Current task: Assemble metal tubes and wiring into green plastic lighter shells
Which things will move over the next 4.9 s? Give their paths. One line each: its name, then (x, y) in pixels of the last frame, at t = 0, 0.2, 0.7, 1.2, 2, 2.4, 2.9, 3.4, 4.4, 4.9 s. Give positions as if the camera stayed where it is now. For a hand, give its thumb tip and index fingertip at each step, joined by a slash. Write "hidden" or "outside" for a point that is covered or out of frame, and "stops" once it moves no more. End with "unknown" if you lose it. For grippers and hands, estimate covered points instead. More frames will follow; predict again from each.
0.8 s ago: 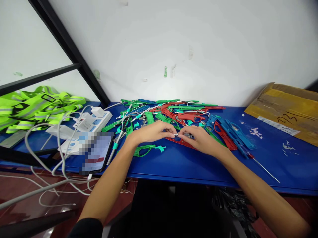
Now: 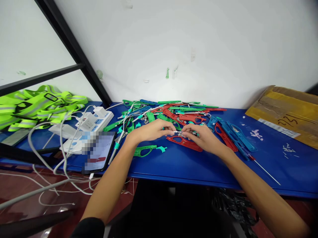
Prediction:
green plastic lighter shell half: (217, 141) (217, 141) (217, 141) (217, 141) (217, 141) (217, 141) (217, 141) (222, 140) (232, 138) (189, 148)
metal tube with white wires: (176, 132) (176, 132) (177, 135) (173, 138) (170, 140) (168, 138) (170, 140) (171, 134) (170, 135) (171, 140)
left hand: (175, 133)/(176, 136) (176, 133)/(177, 135) (177, 136)/(178, 138) (172, 138)/(173, 140) (167, 140)/(168, 142) (165, 139)/(167, 141) (169, 140)/(170, 141) (167, 136)/(168, 136) (165, 136)/(167, 137) (169, 141)/(171, 142)
right hand: (183, 133)/(181, 134) (182, 134)/(181, 136) (179, 136)/(180, 137) (176, 140)/(175, 141) (176, 146)/(175, 142) (179, 147)/(173, 141) (184, 153)/(177, 139) (192, 153)/(201, 148) (225, 142)/(237, 147) (194, 155)/(195, 152)

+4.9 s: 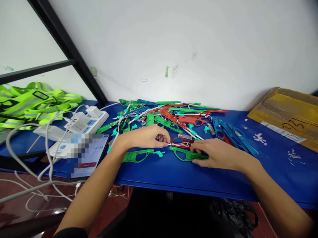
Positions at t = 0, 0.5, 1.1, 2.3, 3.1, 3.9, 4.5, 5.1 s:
green plastic lighter shell half: (189, 155) (191, 154) (193, 154) (191, 154) (189, 154) (204, 156) (193, 156) (193, 156)
metal tube with white wires: (169, 144) (173, 145) (174, 144) (176, 148) (172, 149) (173, 149) (174, 150) (178, 150)
small teal plastic trigger: (160, 153) (160, 153) (160, 153) (160, 153) (160, 153) (160, 153) (160, 153) (175, 159)
left hand: (167, 145)/(169, 146) (171, 146)/(172, 147) (170, 143)/(172, 145) (173, 147)/(175, 149) (170, 149)/(169, 149) (164, 148)/(167, 149) (171, 150)/(169, 146) (171, 157)/(169, 156)
right hand: (194, 161)/(195, 158) (187, 152)/(185, 148) (189, 147)/(188, 149) (187, 157)/(193, 153) (184, 160)/(187, 154) (165, 159)/(164, 155) (192, 147)/(192, 149) (190, 151)/(192, 152)

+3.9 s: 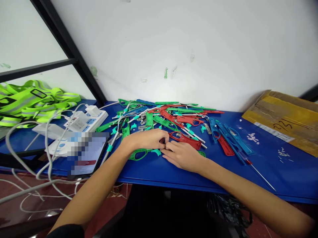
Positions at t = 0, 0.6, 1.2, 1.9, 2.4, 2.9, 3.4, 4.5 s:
green plastic lighter shell half: (201, 154) (190, 154) (190, 154) (192, 155) (192, 155) (194, 155) (192, 156) (188, 157)
metal tube with white wires: (171, 147) (172, 147) (176, 148) (186, 143) (187, 145) (188, 146) (162, 142) (162, 142)
small teal plastic trigger: (158, 152) (158, 152) (176, 156) (188, 154) (188, 153) (187, 153) hidden (191, 157)
left hand: (162, 146)/(165, 148) (169, 148)/(168, 144) (169, 155)/(167, 155) (178, 150)/(176, 152) (181, 155)/(177, 151) (180, 158)/(180, 155) (185, 158)/(183, 154) (187, 167)/(187, 163)
right hand: (164, 157)/(162, 154) (189, 145)/(189, 147) (188, 149)/(190, 150) (186, 143)/(186, 145) (187, 144)/(186, 146) (188, 145)/(188, 149) (194, 152)/(193, 154) (197, 161)/(193, 162)

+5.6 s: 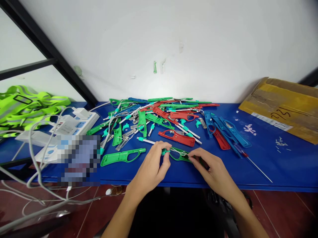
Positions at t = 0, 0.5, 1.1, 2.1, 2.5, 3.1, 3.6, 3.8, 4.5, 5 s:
metal tube with white wires: (151, 142) (151, 142) (151, 142) (151, 142) (151, 142) (151, 142) (151, 142) (151, 142) (159, 141) (157, 141)
small teal plastic trigger: (164, 152) (173, 147) (171, 147) (175, 149) (175, 164) (177, 160) (179, 157) stops
left hand: (168, 153)/(172, 148) (180, 154)/(181, 158) (179, 155)/(179, 160) (175, 153)/(183, 148) (178, 170)/(184, 159) (178, 158)/(185, 154) (178, 158)/(181, 156) stops

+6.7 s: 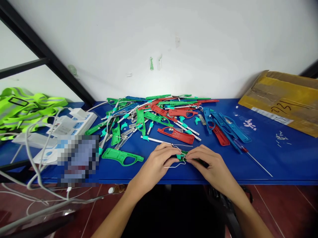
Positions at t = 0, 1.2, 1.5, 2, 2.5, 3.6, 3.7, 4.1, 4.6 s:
left hand: (180, 160)/(184, 155) (173, 152)/(175, 154) (174, 152)/(176, 153) (175, 151)/(176, 154) (175, 151)/(177, 154) (174, 152)/(176, 155) (174, 152)/(176, 155) (175, 153)/(175, 156) (175, 155)/(176, 156)

